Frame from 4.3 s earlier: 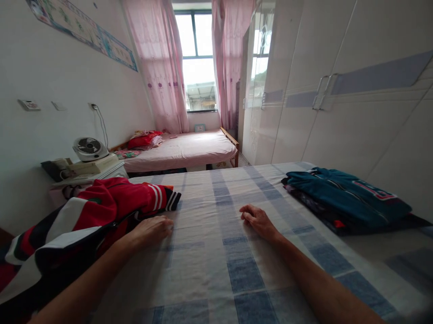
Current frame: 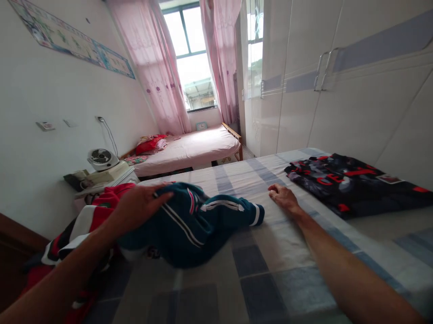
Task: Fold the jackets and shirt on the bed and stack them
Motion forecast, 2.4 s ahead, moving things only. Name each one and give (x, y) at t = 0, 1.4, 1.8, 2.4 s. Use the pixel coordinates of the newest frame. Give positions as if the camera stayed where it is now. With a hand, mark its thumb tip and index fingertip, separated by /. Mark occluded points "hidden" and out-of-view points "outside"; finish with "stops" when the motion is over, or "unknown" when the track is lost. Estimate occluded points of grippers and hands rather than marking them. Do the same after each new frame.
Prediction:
teal varsity jacket: (186, 223) (114, 219) (91, 220) (87, 218)
left hand: (172, 194)/(171, 190) (123, 214)/(123, 200) (77, 196)/(70, 183) (164, 213)/(164, 198)

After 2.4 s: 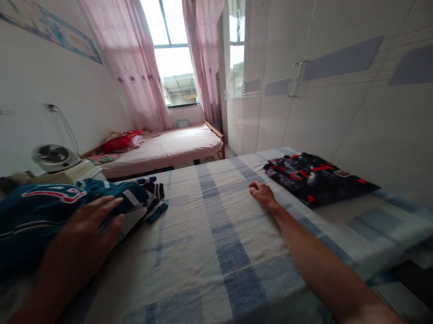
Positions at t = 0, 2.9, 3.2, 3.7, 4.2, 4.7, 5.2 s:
black and red patterned hooded jacket: (315, 177) (167, 221) (174, 238) (159, 201) (59, 191) (42, 227) (37, 231)
left hand: (139, 219)/(140, 202) (128, 160)/(118, 172) (153, 212)/(144, 194) (116, 153)/(117, 150) (73, 192)/(74, 179) (112, 227)/(107, 213) (110, 229)/(109, 213)
right hand: (253, 190)/(250, 188) (241, 202)/(236, 200) stops

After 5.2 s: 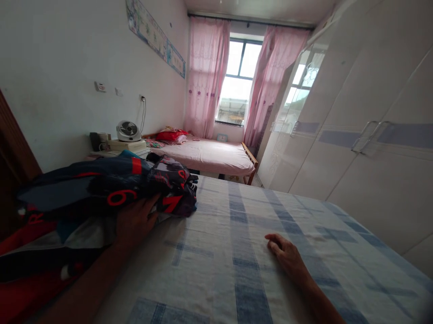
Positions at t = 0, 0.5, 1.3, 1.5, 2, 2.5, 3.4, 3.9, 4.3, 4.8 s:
black and red patterned hooded jacket: (118, 186) (118, 186) (118, 186) (118, 186) (118, 186) (120, 185) (278, 199) (251, 282) (262, 273) (322, 287)
left hand: (155, 208)/(159, 194) (155, 209)/(160, 194) (153, 209)/(160, 194) (153, 209)/(160, 194) (155, 208)/(159, 194) (157, 207)/(157, 193) (244, 109)/(247, 110) (197, 209)/(198, 208) (212, 200)/(211, 191) (230, 238)/(226, 206)

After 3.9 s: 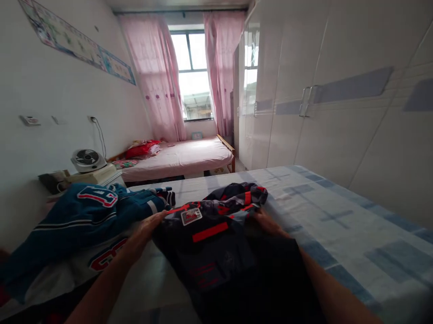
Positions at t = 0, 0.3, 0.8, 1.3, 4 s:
black and red patterned hooded jacket: (227, 257) (219, 247) (260, 238) (224, 224) (217, 207)
left hand: (169, 215)/(173, 214) (171, 203)/(173, 195) (201, 229)/(192, 203) (172, 193)/(176, 187) (162, 172)/(146, 163)
right hand: (246, 211)/(241, 208) (263, 189)/(259, 187) (309, 151)/(318, 143) (302, 149)/(308, 143) (285, 162)/(288, 154)

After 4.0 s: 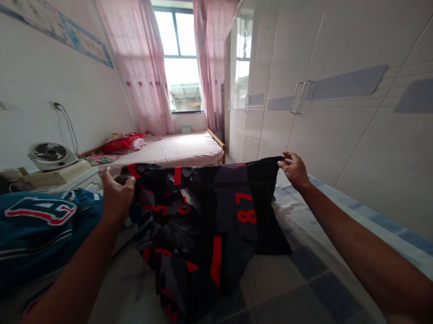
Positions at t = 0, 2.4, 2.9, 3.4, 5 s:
black and red patterned hooded jacket: (203, 221) hidden (243, 260) (234, 250) (222, 243)

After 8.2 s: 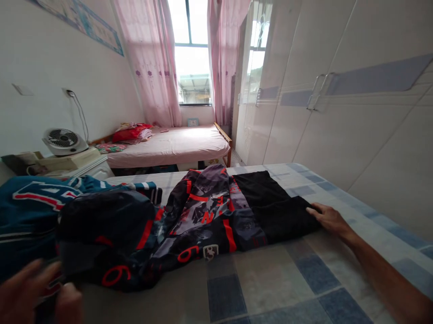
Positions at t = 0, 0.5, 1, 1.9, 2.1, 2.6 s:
black and red patterned hooded jacket: (203, 221) (216, 215) (222, 212) (214, 210) (218, 210) (215, 209)
right hand: (307, 208)/(305, 209) (277, 180)/(277, 181) (271, 169)/(273, 169) unknown

